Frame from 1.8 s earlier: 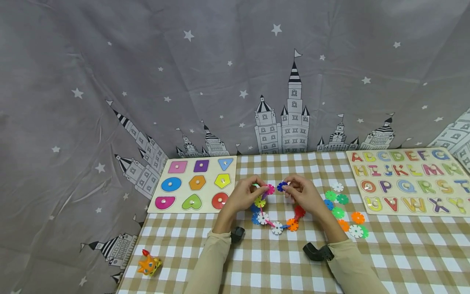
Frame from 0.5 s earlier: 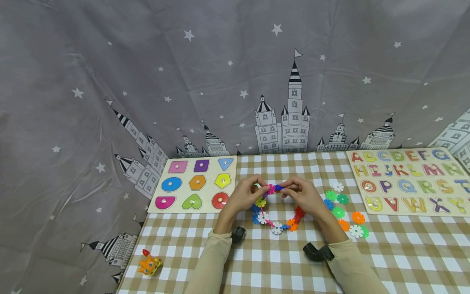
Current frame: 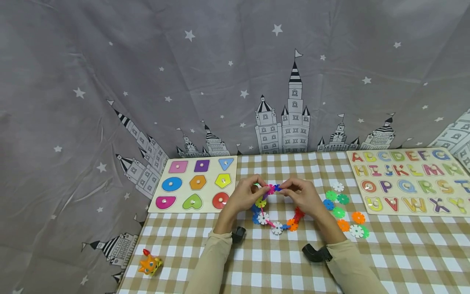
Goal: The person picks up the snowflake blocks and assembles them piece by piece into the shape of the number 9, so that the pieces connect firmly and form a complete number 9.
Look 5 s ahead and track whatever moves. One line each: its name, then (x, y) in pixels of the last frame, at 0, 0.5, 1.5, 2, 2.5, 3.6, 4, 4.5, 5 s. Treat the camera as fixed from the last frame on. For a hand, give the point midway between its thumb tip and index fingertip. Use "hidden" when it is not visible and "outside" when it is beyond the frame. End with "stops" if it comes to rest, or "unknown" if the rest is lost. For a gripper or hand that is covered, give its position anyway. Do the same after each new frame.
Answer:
curved chain of multicolored snowflake blocks: (269, 224) (269, 224) (269, 225) (271, 224) (262, 223) (252, 221) stops
dark blue snowflake block: (277, 188) (277, 189) (278, 191) (278, 191) (265, 191) (251, 188) (249, 188) (255, 187) (264, 190)
blue snowflake block: (255, 208) (255, 208) (255, 208) (255, 208) (255, 208) (255, 208) (258, 203) (271, 189) (274, 186)
left hand: (259, 188) (260, 188) (261, 190) (261, 189) (249, 189) (241, 188) (240, 188) (248, 189) (257, 191)
right hand: (271, 188) (271, 191) (271, 187) (269, 185) (266, 191) (246, 202) (249, 204) (261, 190) (265, 186)

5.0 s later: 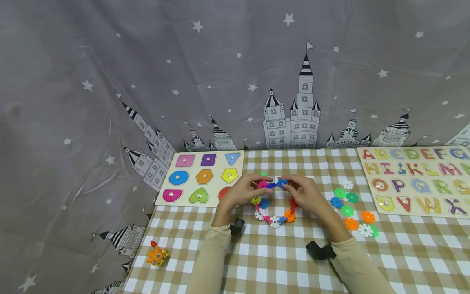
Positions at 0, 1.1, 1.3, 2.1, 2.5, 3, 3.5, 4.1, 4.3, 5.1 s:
curved chain of multicolored snowflake blocks: (260, 215) (261, 215) (260, 214) (251, 212) (251, 212) (255, 212) (255, 212) (256, 215) (258, 215) (260, 215)
dark blue snowflake block: (271, 185) (273, 186) (274, 186) (258, 186) (257, 185) (261, 183) (262, 183) (262, 187) stops
blue snowflake block: (282, 183) (279, 187) (279, 187) (263, 182) (262, 182) (266, 181) (267, 180) (267, 181) stops
light blue snowflake block: (264, 203) (264, 203) (264, 203) (264, 203) (259, 202) (273, 185) stops
left hand: (263, 186) (265, 187) (265, 187) (251, 185) (250, 185) (255, 186) (257, 185) (256, 183) (257, 184) (260, 183)
right hand: (272, 182) (271, 186) (270, 186) (253, 202) (257, 200) (269, 181) stops

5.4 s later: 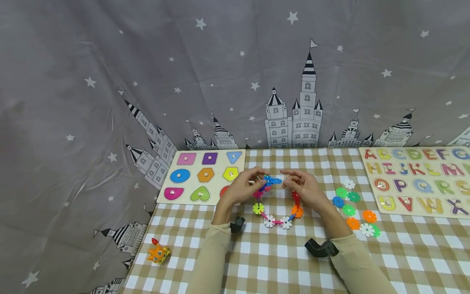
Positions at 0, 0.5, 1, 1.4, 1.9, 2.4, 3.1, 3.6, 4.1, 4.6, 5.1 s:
blue snowflake block: (269, 180) (258, 179) (257, 181) (256, 181) (258, 184) (258, 183) (259, 183) (260, 183) (261, 183) (247, 183) (245, 187)
light blue snowflake block: (276, 181) (265, 181) (264, 182) (264, 182) (266, 185) (267, 184) (268, 182) (268, 184) (269, 186) (255, 182) (251, 185)
pink snowflake block: (267, 188) (267, 188) (267, 188) (273, 184) (276, 183) (277, 183) (277, 182) (277, 184) (277, 184) (263, 179) (258, 182)
left hand: (259, 178) (255, 180) (257, 183) (258, 183) (258, 185) (258, 185) (258, 184) (260, 185) (262, 185) (250, 183) (245, 186)
right hand: (273, 176) (260, 184) (262, 185) (266, 185) (270, 183) (270, 183) (271, 183) (269, 183) (269, 182) (260, 176) (255, 177)

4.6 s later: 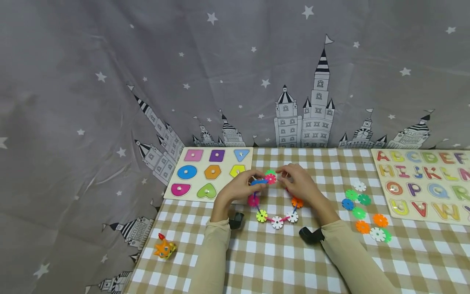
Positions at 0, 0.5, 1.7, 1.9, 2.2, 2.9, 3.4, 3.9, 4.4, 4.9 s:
blue snowflake block: (255, 182) (252, 185) (260, 181) (261, 180) (260, 179) (260, 181) (262, 182) stops
green snowflake block: (270, 172) (272, 176) (288, 179) stops
left hand: (257, 182) (253, 185) (265, 178) (266, 178) (266, 178) (265, 177) (265, 178) (269, 177) stops
right hand: (268, 175) (262, 176) (281, 175) (281, 175) (280, 176) (279, 178) stops

